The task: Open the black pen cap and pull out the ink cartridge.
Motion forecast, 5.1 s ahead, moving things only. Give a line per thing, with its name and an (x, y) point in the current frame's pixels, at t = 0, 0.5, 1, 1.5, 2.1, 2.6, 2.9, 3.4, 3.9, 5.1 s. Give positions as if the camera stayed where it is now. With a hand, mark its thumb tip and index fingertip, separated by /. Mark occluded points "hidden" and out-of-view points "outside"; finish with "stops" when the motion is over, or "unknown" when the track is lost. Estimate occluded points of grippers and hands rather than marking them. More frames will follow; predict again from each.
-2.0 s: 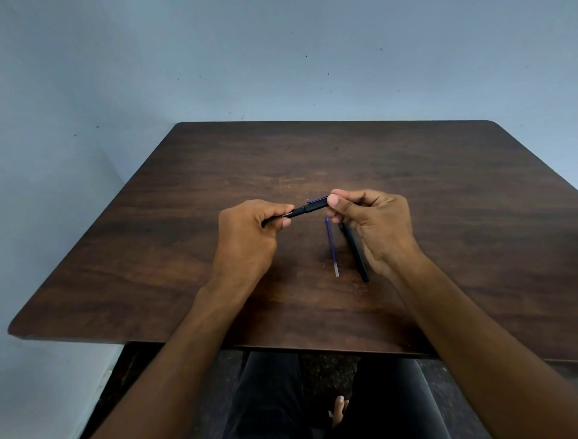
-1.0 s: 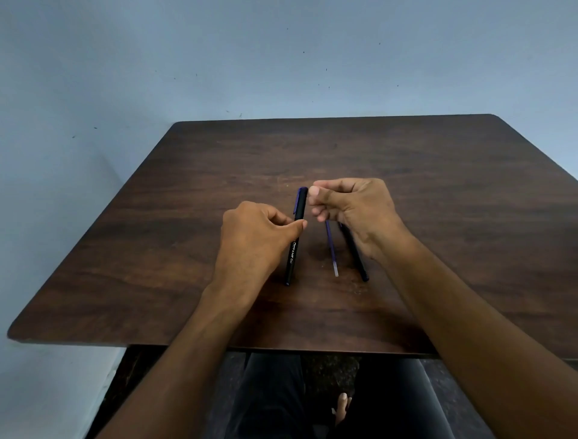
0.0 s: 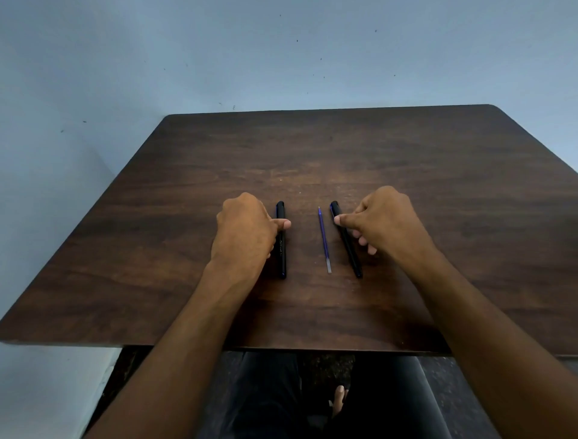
black capped pen with white lettering: (282, 240) (290, 258) stops
black pen barrel: (350, 247) (355, 241) (354, 239) (347, 212) (365, 214) (366, 211) (382, 209) (376, 222) (369, 242) (362, 228)
black pen cap with blue clip: (337, 214) (336, 203) (319, 194) (317, 192) (301, 181) (328, 210) (348, 212) (341, 228) stops
black pen grip with blue tip: hidden hidden hidden hidden (335, 203) (345, 193) (363, 194) (356, 210) (334, 197) (319, 194)
left hand: (290, 221)/(270, 232) (313, 202)/(305, 218) (323, 195)/(322, 202) (320, 193)/(324, 194) (300, 178)/(303, 186) (324, 204)/(323, 200) (324, 211)/(325, 206) (328, 211)/(329, 206) (332, 198)/(337, 195) (328, 194)/(330, 190)
right hand: (334, 214)/(351, 228) (341, 217)/(355, 229) (330, 215)/(333, 217) (332, 194)/(323, 205) (329, 205)/(337, 223) (325, 211)/(341, 223) (342, 215)/(363, 224) (334, 229)/(367, 234) (338, 222)/(333, 232) (340, 210)/(334, 220)

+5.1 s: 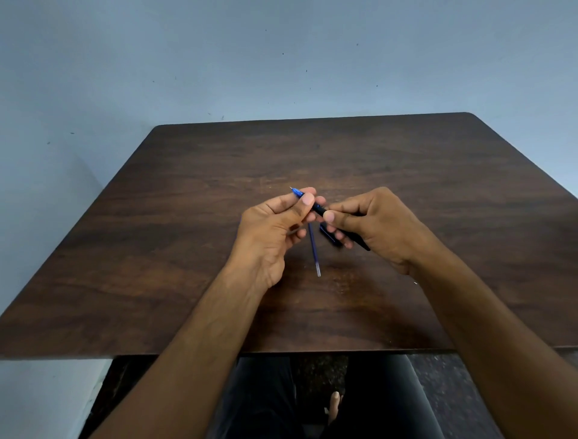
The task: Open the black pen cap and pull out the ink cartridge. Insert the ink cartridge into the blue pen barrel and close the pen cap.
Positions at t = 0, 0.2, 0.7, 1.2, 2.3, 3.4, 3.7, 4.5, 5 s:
black pen barrel: (347, 232) (345, 234) (343, 233) (347, 231) (344, 232) (379, 218) (393, 217) (386, 222) (363, 228)
black pen grip with blue tip: (306, 200) (302, 201) (300, 200) (306, 199) (298, 200) (332, 210) (339, 207) (341, 221) (341, 221)
blue ink cartridge: hidden hidden hidden hidden hidden (347, 195) (361, 193) (358, 198) (329, 200)
left hand: (314, 200)/(317, 197) (317, 190)/(304, 207) (311, 195)/(311, 199) (309, 206)/(313, 195) (309, 185)/(298, 203) (339, 208)/(330, 212) (346, 204)/(331, 213) (346, 202)/(334, 201) (318, 189)/(323, 193)
right hand: (327, 215)/(321, 225) (323, 219)/(318, 225) (322, 218)/(316, 225) (328, 216)/(321, 224) (324, 219)/(318, 221) (356, 199)/(362, 210) (370, 196)/(371, 204) (368, 205)/(372, 216) (341, 206)/(339, 212)

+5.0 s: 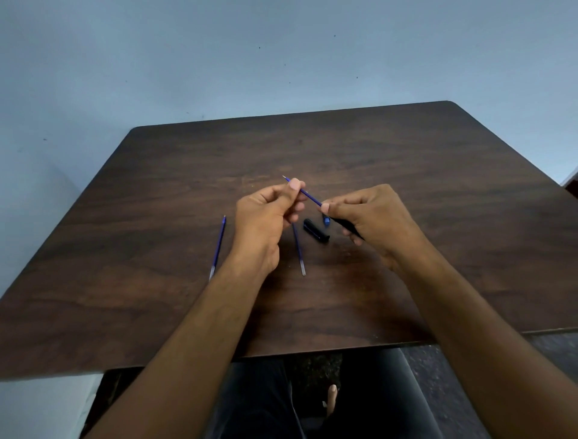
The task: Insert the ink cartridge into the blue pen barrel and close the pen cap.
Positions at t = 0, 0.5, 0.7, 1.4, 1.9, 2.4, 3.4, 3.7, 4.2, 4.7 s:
black pen barrel: (345, 224) (342, 226) (340, 224) (335, 224) (327, 223) (312, 226) (316, 226) (294, 229) (280, 225) (259, 213)
blue ink cartridge: (310, 196) (299, 188) (296, 190) (278, 183) (245, 180) (207, 248) (216, 247) hidden hidden hidden
left hand: (298, 186)/(304, 189) (289, 176)/(289, 180) (287, 178)/(286, 181) (268, 173)/(270, 175) (234, 162)/(236, 163) (220, 224)/(212, 229) (223, 215)/(210, 225) (279, 205)/(277, 202) (289, 220)/(289, 201) (270, 217)/(271, 197)
right hand: (322, 202)/(321, 208) (316, 201)/(313, 203) (316, 203)/(314, 205) (322, 215)/(309, 213) (312, 215)/(300, 210) (298, 219)/(284, 210) (307, 212)/(300, 207) (293, 214)/(291, 208) (290, 207)/(293, 209) (291, 244)/(312, 235)

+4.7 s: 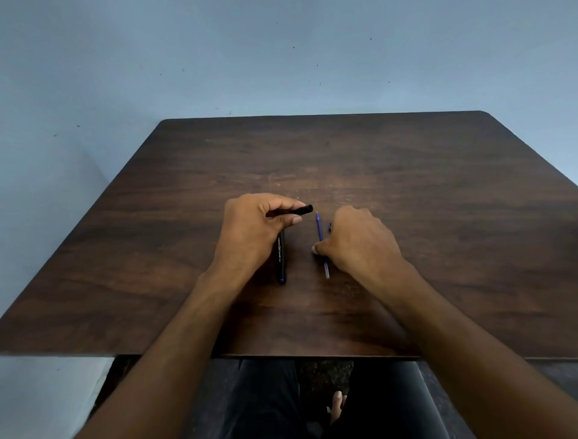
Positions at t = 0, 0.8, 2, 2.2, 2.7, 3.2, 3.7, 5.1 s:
black pen grip with blue tip: (348, 216) (348, 216) (348, 216) (348, 216) (348, 216) (348, 216) (348, 216) (355, 206)
blue ink cartridge: (322, 244) (333, 222) (327, 199) (318, 203) (314, 206) (309, 208) (314, 210) (316, 216)
left hand: (298, 218)/(302, 197) (299, 220)/(303, 198) (297, 220)/(301, 198) (293, 221)/(296, 201) (293, 219)/(296, 202) (292, 219)/(294, 202) (288, 221)/(293, 204) (291, 225)/(295, 208)
right hand: (315, 246)/(339, 238) (323, 223)/(336, 239) (315, 206)/(314, 206) (326, 204)/(326, 199) (326, 198)/(325, 201) (322, 199)/(325, 201) (366, 199)/(366, 206) (351, 213)/(346, 210)

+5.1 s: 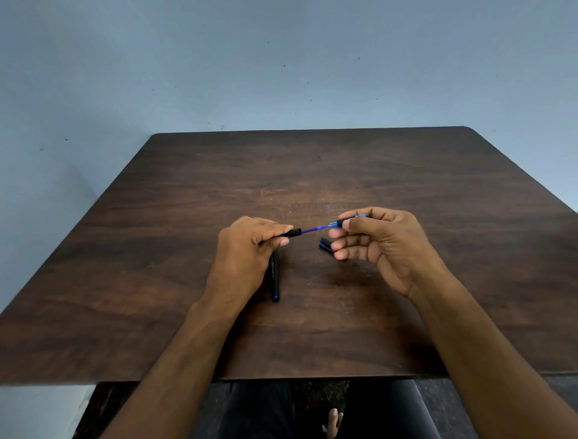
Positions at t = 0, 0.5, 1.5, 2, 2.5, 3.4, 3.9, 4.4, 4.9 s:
black pen grip with blue tip: (348, 221) (351, 216) (327, 225) (320, 227) (315, 226) stops
right hand: (344, 227)/(339, 224) (348, 221)/(342, 221) (326, 231)/(323, 223) (318, 232)/(315, 226) (326, 228)/(329, 216) (326, 223)/(328, 227) (324, 214)/(329, 222) (324, 214)/(331, 240) (323, 217)/(329, 241)

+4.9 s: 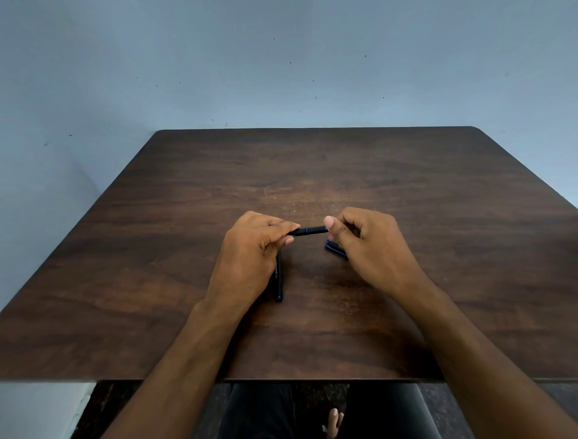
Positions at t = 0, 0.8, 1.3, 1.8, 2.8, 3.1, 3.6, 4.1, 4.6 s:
black pen cap with blue clip: (338, 250) (338, 250) (338, 250) (338, 250) (338, 250) (339, 248) (356, 237) (363, 217) (341, 219)
left hand: (287, 236)/(296, 224) (286, 234)/(294, 223) (286, 234)/(292, 223) (289, 231)/(294, 222) (280, 228)/(285, 218) (279, 230)/(285, 220) (282, 232)/(287, 220) (284, 235)/(290, 223) (288, 235)/(291, 224)
right hand: (327, 217)/(333, 242) (325, 227)/(329, 233) (324, 223)/(336, 240) (324, 223)/(335, 242) (348, 225)/(346, 224) (327, 251)/(331, 235) (354, 233)/(356, 219) (364, 216)/(373, 205) (340, 224)/(352, 210)

